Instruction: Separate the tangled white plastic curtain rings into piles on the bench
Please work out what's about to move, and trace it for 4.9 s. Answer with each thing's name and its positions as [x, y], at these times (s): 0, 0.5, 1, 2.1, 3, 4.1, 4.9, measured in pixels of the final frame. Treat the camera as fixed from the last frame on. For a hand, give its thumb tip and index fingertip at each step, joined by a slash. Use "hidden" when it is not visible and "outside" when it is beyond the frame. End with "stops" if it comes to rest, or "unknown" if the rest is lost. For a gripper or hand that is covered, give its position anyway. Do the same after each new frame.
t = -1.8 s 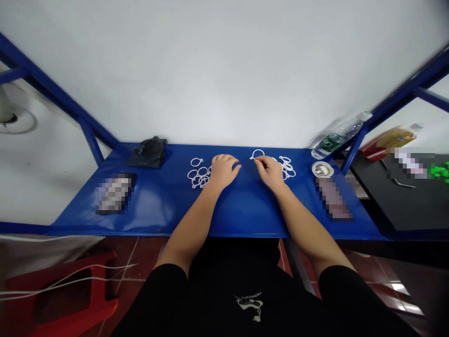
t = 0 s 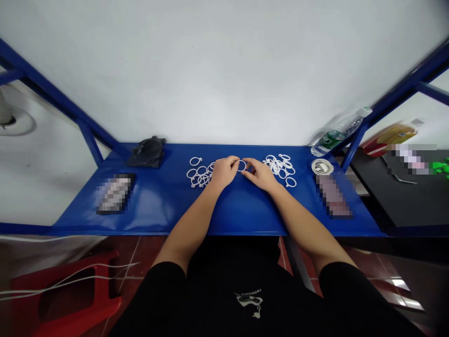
white plastic curtain ring: [241, 166] [245, 162] [246, 162] [280, 154] hidden hidden hidden
white plastic curtain ring: hidden hidden hidden hidden [225, 170] [251, 166] [256, 165]
left hand: [238, 162]/[241, 160] [239, 169]/[248, 154] [242, 163]/[243, 163] [205, 161]/[208, 156] [228, 157]/[230, 156] [242, 163]/[244, 165] [226, 173]/[234, 171]
right hand: [243, 172]/[242, 161] [245, 169]/[244, 155] [246, 167]/[246, 156] [271, 150]/[271, 149] [247, 167]/[245, 163] [251, 163]/[248, 162] [258, 159]/[256, 160]

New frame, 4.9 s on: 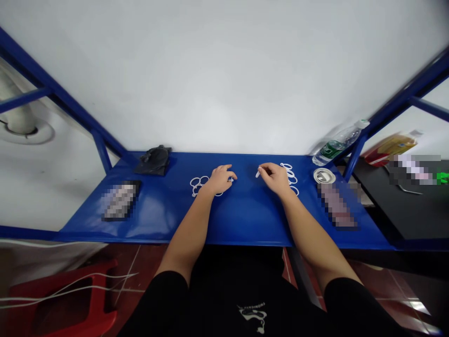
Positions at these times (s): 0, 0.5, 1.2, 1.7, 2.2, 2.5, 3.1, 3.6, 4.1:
white plastic curtain ring: [258, 173] [258, 173] [260, 174] [268, 175] hidden hidden hidden hidden hidden
white plastic curtain ring: [230, 179] [232, 176] [234, 175] [234, 174] [247, 180] [247, 183] [275, 169] hidden hidden
white plastic curtain ring: hidden hidden hidden hidden hidden hidden hidden [230, 175] [248, 181]
left hand: [228, 181]/[236, 179] [234, 178]/[238, 178] [237, 175]/[240, 175] [239, 173]/[242, 173] [245, 176]/[245, 177] [246, 178]/[245, 179] [225, 177]/[222, 172] [233, 177]/[235, 173] [249, 174]/[253, 173]
right hand: [260, 168]/[258, 168] [259, 169]/[257, 169] [262, 168]/[262, 169] [263, 166]/[265, 167] [247, 178]/[245, 176] [247, 179]/[247, 181] [272, 166]/[275, 169] [244, 184]/[243, 179] [249, 179]/[250, 176]

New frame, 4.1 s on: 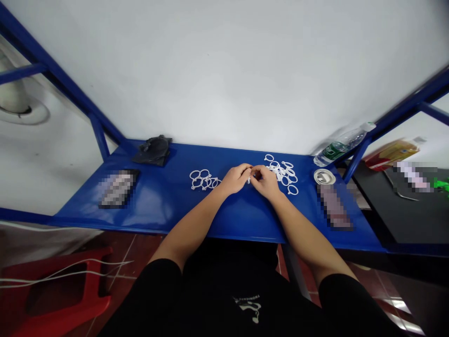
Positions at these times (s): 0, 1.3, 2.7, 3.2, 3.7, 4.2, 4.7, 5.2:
white plastic curtain ring: hidden hidden [245, 172] [245, 175] [247, 176] [255, 171] hidden hidden
white plastic curtain ring: hidden hidden hidden hidden hidden hidden [257, 182] [248, 185]
left hand: [250, 170]/[254, 169] [251, 175]/[256, 165] [243, 166]/[243, 167] [245, 170]/[247, 170] [248, 172]/[249, 171] [243, 169]/[243, 167] [220, 177]/[216, 176] [224, 177]/[223, 179]
right hand: [250, 175]/[251, 172] [255, 168]/[254, 170] [248, 173]/[248, 167] [249, 172]/[247, 172] [250, 173]/[248, 174] [258, 168]/[255, 167] [272, 160]/[271, 159] [244, 184]/[246, 181]

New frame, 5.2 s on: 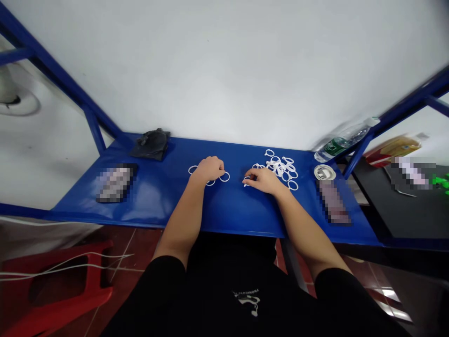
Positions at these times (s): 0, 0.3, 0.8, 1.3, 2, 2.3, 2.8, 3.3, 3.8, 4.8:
white plastic curtain ring: [224, 176] [233, 177] [234, 174] [244, 170] [252, 169] [250, 169] [246, 170] [265, 155] hidden hidden
white plastic curtain ring: [248, 181] [252, 177] [256, 171] hidden hidden hidden hidden hidden hidden hidden
white plastic curtain ring: hidden hidden hidden hidden hidden hidden hidden hidden [212, 176] [239, 174]
left hand: [224, 172]/[223, 174] [238, 176]/[235, 166] [235, 174]/[232, 171] [243, 164]/[244, 166] [249, 170]/[247, 171] [247, 168]/[243, 172] [245, 167]/[243, 171] [218, 166]/[212, 157] [216, 174]/[211, 166] [238, 169]/[239, 167]
right hand: [245, 179]/[246, 177] [257, 165]/[258, 162] [254, 167]/[255, 164] [248, 169]/[246, 164] [253, 165]/[251, 165] [250, 165]/[247, 164] [246, 171]/[243, 170] [260, 160]/[262, 153] [259, 161]/[260, 153] [244, 174]/[241, 173]

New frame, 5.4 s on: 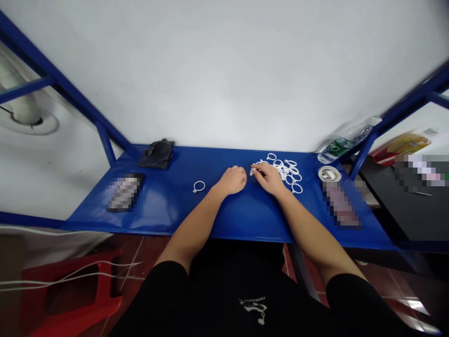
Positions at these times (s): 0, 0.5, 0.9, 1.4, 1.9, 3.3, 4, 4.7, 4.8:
white plastic curtain ring: [253, 171] [250, 169] [252, 173] [260, 165] hidden hidden hidden hidden hidden
white plastic curtain ring: hidden hidden [238, 184] [238, 184] [236, 180] [244, 175] [247, 176] [253, 171] [252, 171]
left hand: [244, 180]/[245, 184] [249, 172]/[250, 170] [250, 173]/[250, 172] [244, 170]/[243, 166] [235, 177]/[234, 172] [237, 177]/[239, 172] [244, 171]/[244, 173] [250, 172]/[249, 171] [249, 172]/[249, 169]
right hand: [254, 171]/[249, 168] [252, 172]/[248, 169] [252, 174]/[250, 175] [263, 166]/[262, 165] [255, 172]/[254, 168] [246, 179]/[250, 181] [250, 175]/[248, 172] [254, 170]/[251, 172] [254, 171]/[251, 172]

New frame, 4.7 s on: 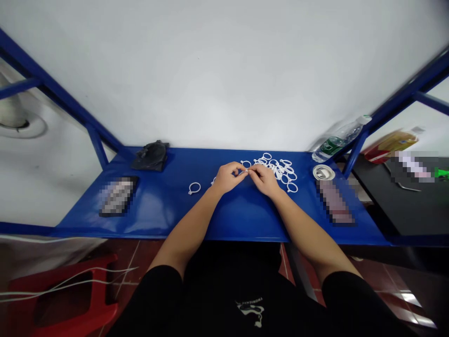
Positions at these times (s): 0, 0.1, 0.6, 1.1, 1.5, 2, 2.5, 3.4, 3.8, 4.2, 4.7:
white plastic curtain ring: [215, 181] [215, 181] [215, 181] [215, 181] [215, 181] [215, 181] [215, 181] [220, 182] [232, 173] [233, 169] [237, 168]
left hand: [245, 172]/[244, 171] [245, 172]/[244, 169] [245, 172]/[248, 170] [247, 172]/[249, 171] [248, 173]/[245, 172] [240, 169]/[237, 164] [231, 165]/[230, 155] [213, 185]/[203, 172] [233, 177]/[232, 170] [238, 174]/[237, 163] [236, 172]/[237, 170]
right hand: [249, 170]/[247, 172] [248, 171]/[247, 172] [248, 171]/[249, 175] [245, 174]/[248, 177] [243, 175]/[247, 177] [253, 164]/[256, 164] [274, 156]/[276, 152] [228, 195]/[219, 185] [236, 184]/[231, 176] [239, 178]/[235, 174] [241, 175]/[239, 174]

